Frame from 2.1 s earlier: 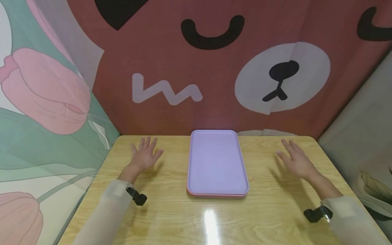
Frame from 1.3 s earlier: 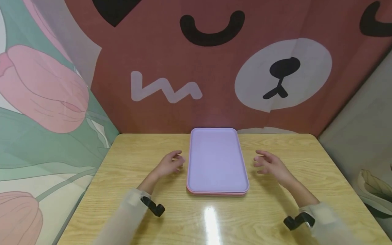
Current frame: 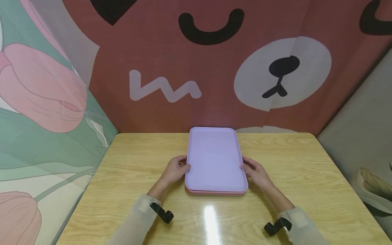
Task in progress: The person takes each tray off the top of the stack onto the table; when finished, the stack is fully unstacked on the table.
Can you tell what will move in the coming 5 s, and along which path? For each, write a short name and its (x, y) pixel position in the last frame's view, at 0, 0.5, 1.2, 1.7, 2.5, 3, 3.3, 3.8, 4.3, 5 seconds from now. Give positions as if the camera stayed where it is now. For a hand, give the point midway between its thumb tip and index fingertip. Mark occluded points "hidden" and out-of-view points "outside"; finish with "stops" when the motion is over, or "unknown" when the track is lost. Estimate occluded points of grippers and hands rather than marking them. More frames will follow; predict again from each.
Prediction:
lavender plastic tray: (215, 159) (210, 157) (203, 157) (197, 155) (171, 153) (151, 159) (140, 160) (135, 164) (131, 163) (129, 161)
left hand: (191, 162) (187, 160) (179, 159) (172, 157) (145, 156) (124, 161) (114, 163) (109, 166) (103, 167) (100, 167)

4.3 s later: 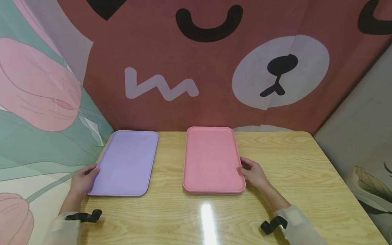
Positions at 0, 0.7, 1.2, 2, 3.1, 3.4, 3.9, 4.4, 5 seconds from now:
left hand: (98, 166) (95, 167) (94, 167) (95, 167) (97, 158) (112, 151) (141, 151) (169, 158) (186, 161)

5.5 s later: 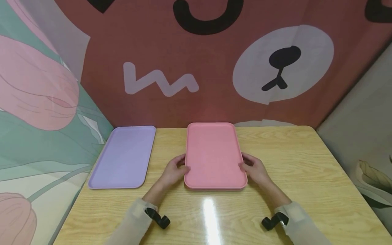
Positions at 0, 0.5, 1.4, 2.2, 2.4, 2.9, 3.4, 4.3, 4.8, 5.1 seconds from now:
pink plastic tray: (214, 155) (214, 155) (195, 155) (178, 155) (176, 156) (176, 156) (179, 156) (188, 154) (211, 155) (227, 158)
left hand: (189, 162) (189, 162) (170, 161) (152, 164) stops
right hand: (242, 158) (241, 158) (223, 158) (204, 158) (202, 158) (200, 158) (205, 156) (217, 155) (240, 158) (257, 162)

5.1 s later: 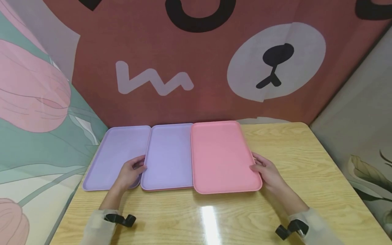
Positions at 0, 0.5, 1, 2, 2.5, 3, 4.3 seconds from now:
pink plastic tray: (223, 157) (239, 158) (238, 156) (231, 156) stops
right hand: (252, 159) (267, 162) (266, 160) (260, 159) (257, 157) stops

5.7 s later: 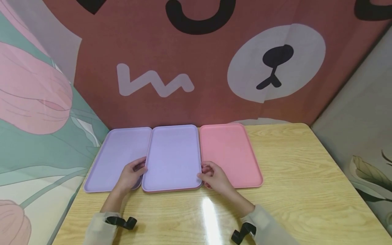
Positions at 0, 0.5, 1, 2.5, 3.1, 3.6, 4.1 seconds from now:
lavender plastic tray: (173, 157) (173, 157) (175, 157) (193, 158) (201, 158) (207, 156) (212, 155)
right hand: (200, 170) (200, 172) (204, 170) (226, 167) (236, 164) (239, 160) (244, 157)

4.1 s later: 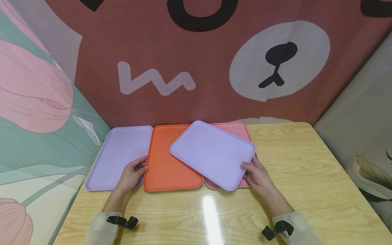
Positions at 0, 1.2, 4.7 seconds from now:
lavender plastic tray: (213, 154) (220, 155) (301, 158)
right hand: (246, 157) (260, 153) (341, 153)

